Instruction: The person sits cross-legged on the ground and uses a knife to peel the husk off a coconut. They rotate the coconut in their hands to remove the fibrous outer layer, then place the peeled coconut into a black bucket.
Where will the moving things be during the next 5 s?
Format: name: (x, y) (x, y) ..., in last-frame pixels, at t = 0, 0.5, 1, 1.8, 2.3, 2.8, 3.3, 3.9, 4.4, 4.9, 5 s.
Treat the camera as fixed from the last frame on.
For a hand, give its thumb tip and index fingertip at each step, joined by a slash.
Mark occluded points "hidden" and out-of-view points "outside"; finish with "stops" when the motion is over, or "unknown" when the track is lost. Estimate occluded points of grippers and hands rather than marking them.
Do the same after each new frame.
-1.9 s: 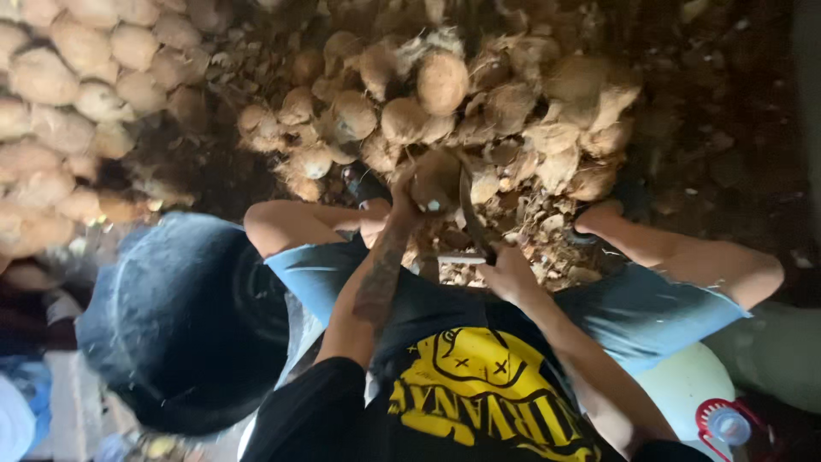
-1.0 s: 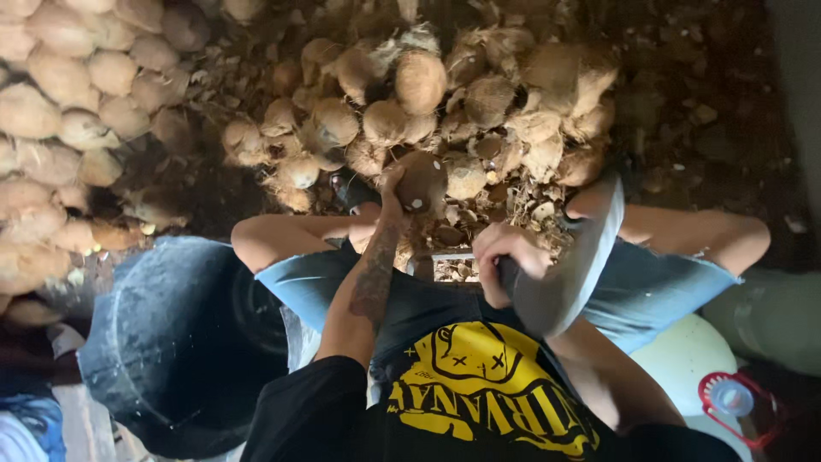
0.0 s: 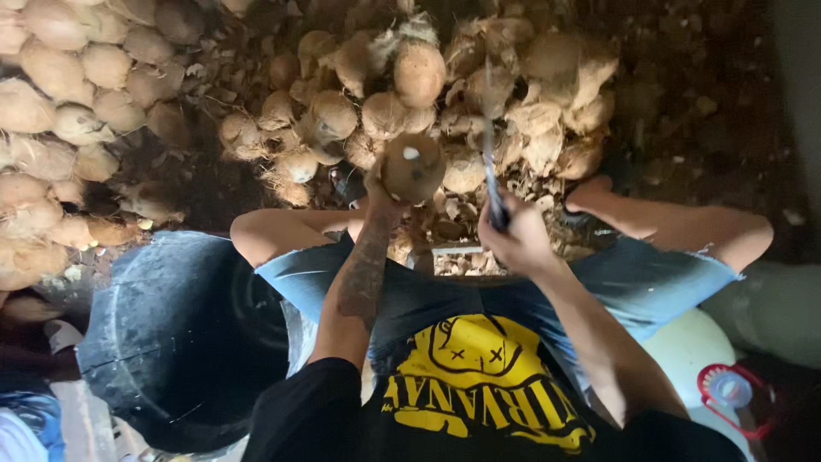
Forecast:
brown coconut with white chipped spots: (413, 167) (406, 172) (415, 173) (413, 172) (414, 171) (413, 173) (412, 174) (425, 184) (417, 177) (405, 169) (401, 167)
curved machete knife: (491, 160) (472, 194) (454, 204) (459, 212) (463, 218) (549, 266) (535, 294) (494, 213) (470, 211) (463, 220) (487, 190)
left hand: (384, 149)/(389, 157) (370, 154)/(393, 147) (402, 155)/(405, 149) (382, 155)/(405, 154) (389, 156)/(404, 156) (384, 155)/(409, 155) (389, 152)/(407, 151) (392, 159)/(422, 163) (389, 152)/(408, 156) (368, 151)/(398, 154) (359, 152)/(394, 152)
right hand: (471, 233)/(483, 247) (462, 242)/(472, 266) (458, 255)/(462, 256) (471, 252)/(479, 265) (483, 248)/(477, 259) (478, 253)/(482, 250) (498, 261)/(490, 286) (479, 248)/(487, 248) (470, 259)/(478, 251) (469, 256)/(471, 259) (484, 243)/(485, 252)

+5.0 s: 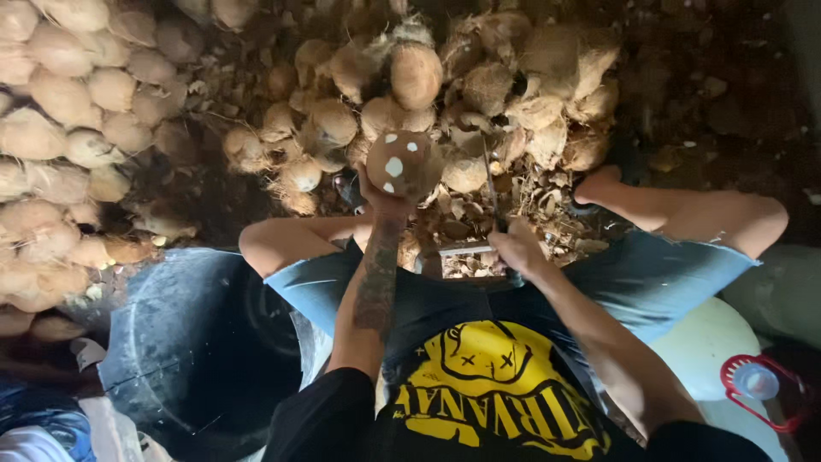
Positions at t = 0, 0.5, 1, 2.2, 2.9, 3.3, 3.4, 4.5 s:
brown coconut with white chipped spots: (403, 164) (407, 168) (407, 170) (412, 170) (422, 177) (423, 169) (420, 165) (404, 159)
curved machete knife: (491, 186) (496, 208) hidden (463, 202) (479, 204) (476, 220) (456, 190) (486, 185)
left hand: (360, 150)/(396, 149) (371, 145)/(398, 139) (370, 158)/(394, 152) (376, 158)/(399, 151) (384, 149)/(412, 145) (392, 155)/(411, 156) (392, 154)/(411, 155) (362, 157)/(395, 139)
right hand: (489, 240)/(490, 249) (486, 246)/(480, 243) (482, 247)/(482, 250) (472, 253)/(489, 264) (484, 251)/(490, 243) (473, 249)/(480, 253) (472, 249)/(481, 254) (457, 256)/(460, 278)

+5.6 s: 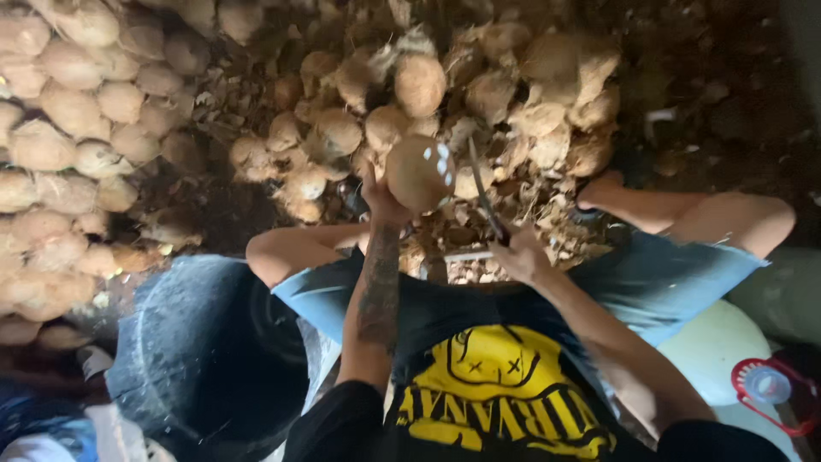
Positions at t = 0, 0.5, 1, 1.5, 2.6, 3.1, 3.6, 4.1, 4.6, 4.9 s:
brown coconut with white chipped spots: (419, 172) (430, 187) (425, 184) (423, 178) (417, 184) (430, 181) (430, 187) (430, 191) (424, 186) (417, 189)
curved machete knife: (484, 193) (472, 212) (487, 225) (462, 220) (453, 243) (457, 252) (468, 205) (480, 199) (484, 138) (452, 54)
left hand: (375, 162)/(408, 153) (401, 163)/(422, 157) (395, 160)/(420, 157) (392, 155)/(418, 154) (388, 173)/(409, 165) (413, 153)/(418, 156) (418, 160)/(413, 173) (411, 162)/(420, 170) (408, 165)/(415, 172) (399, 173)/(405, 178)
right hand: (492, 256)/(498, 258) (484, 262)/(487, 253) (493, 260)/(500, 261) (487, 254)/(490, 251) (472, 265)/(481, 252) (490, 259)/(490, 246) (491, 258)/(496, 250) (491, 252)/(496, 247) (488, 198)/(498, 201) (472, 104)/(475, 81)

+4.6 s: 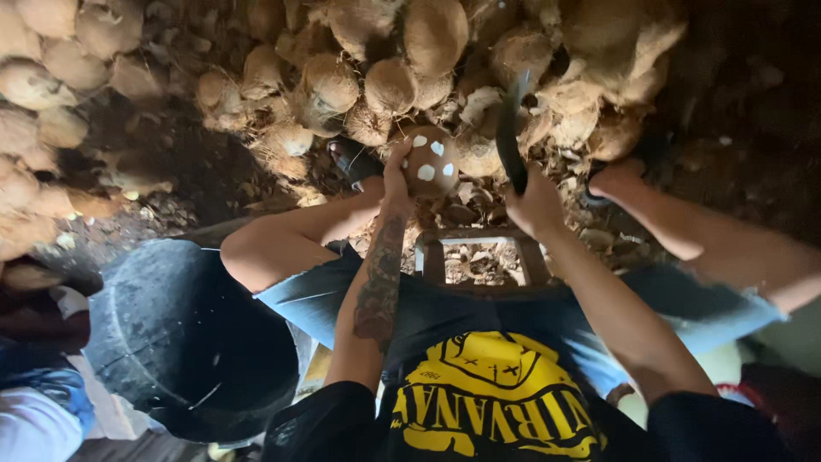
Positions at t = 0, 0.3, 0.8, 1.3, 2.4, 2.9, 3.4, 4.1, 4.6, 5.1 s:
brown coconut with white chipped spots: (428, 162) (421, 167) (422, 161) (420, 179) (247, 255) (253, 250) (253, 250) (253, 250) (253, 250) hidden
curved machete knife: (511, 135) (487, 21) (498, 13) hidden hidden hidden hidden (473, 75) stops
fibrous tan coconut: hidden hidden hidden hidden hidden hidden hidden (275, 289) (297, 263) hidden
left hand: (414, 143)/(420, 146) (402, 152)/(408, 153) (406, 142)/(406, 141) (330, 202)/(360, 172) (205, 405)/(205, 402) (213, 422)/(215, 420) (213, 419)/(214, 417) (187, 396)/(197, 389) (249, 226)/(259, 226) (343, 211)/(321, 206)
right hand: (501, 192)/(511, 193) (498, 74)/(506, 43) (488, 73)/(490, 65) (413, 188)/(416, 145) (250, 301)/(218, 281) (267, 306)/(239, 292) (231, 316)/(221, 302) (181, 272)/(155, 257) (248, 103)/(224, 76) (346, 75)/(320, 56)

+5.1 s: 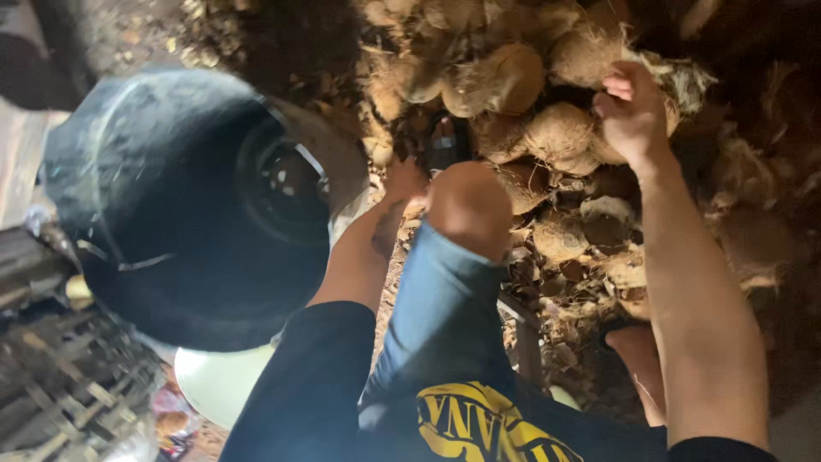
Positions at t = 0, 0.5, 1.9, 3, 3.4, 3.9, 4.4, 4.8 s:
curved machete knife: (688, 192) (688, 192) (620, 292) (685, 359) (675, 374) (660, 400) (581, 340) outside
fibrous tan coconut: hidden hidden (555, 186) (558, 263) (546, 266) (553, 217) (531, 228) (534, 242)
left hand: (436, 183)/(413, 159) (429, 192)/(416, 161) (593, 241)/(584, 145) (553, 241)/(584, 245) (559, 256)/(565, 233) (543, 199)/(566, 198) (531, 205)/(551, 209) (531, 217)/(555, 222)
right hand: (599, 101)/(601, 66) (610, 141)/(620, 118) (596, 257)/(598, 261) (566, 332)/(590, 343) (553, 346)/(572, 362) (552, 386)/(551, 395) (533, 353)/(526, 361) (566, 454)/(571, 460)

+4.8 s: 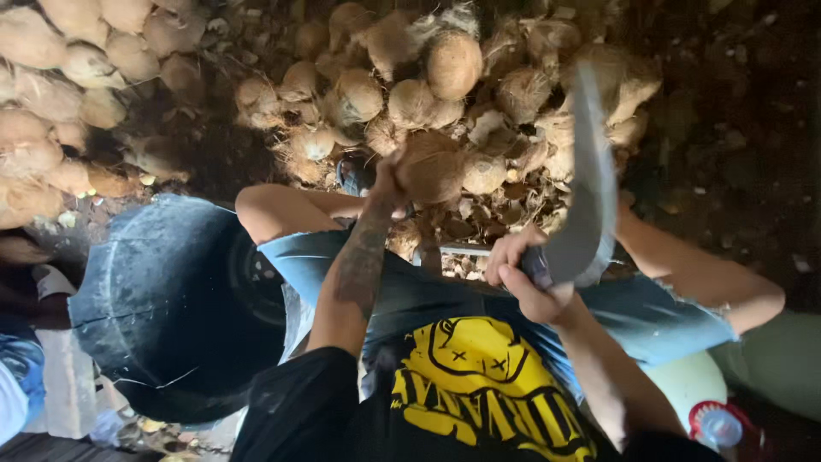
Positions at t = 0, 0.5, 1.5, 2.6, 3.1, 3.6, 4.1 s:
curved machete knife: (584, 193) (508, 190) (470, 203) hidden (481, 211) (470, 209) (475, 223)
fibrous tan coconut: (428, 168) (414, 157) (426, 169) (417, 156) (417, 158) stops
left hand: (392, 143)/(420, 140) (366, 126)/(407, 117) (399, 143)/(420, 143) (376, 145)/(405, 140) (380, 150)/(406, 143) (382, 146)/(408, 142) (383, 143)/(416, 140)
right hand: (499, 268)/(512, 273) (494, 244)/(496, 248) (478, 252)/(475, 249) (474, 246)/(475, 253) (472, 256)/(479, 266) (472, 268)/(481, 277) (474, 260)/(475, 261)

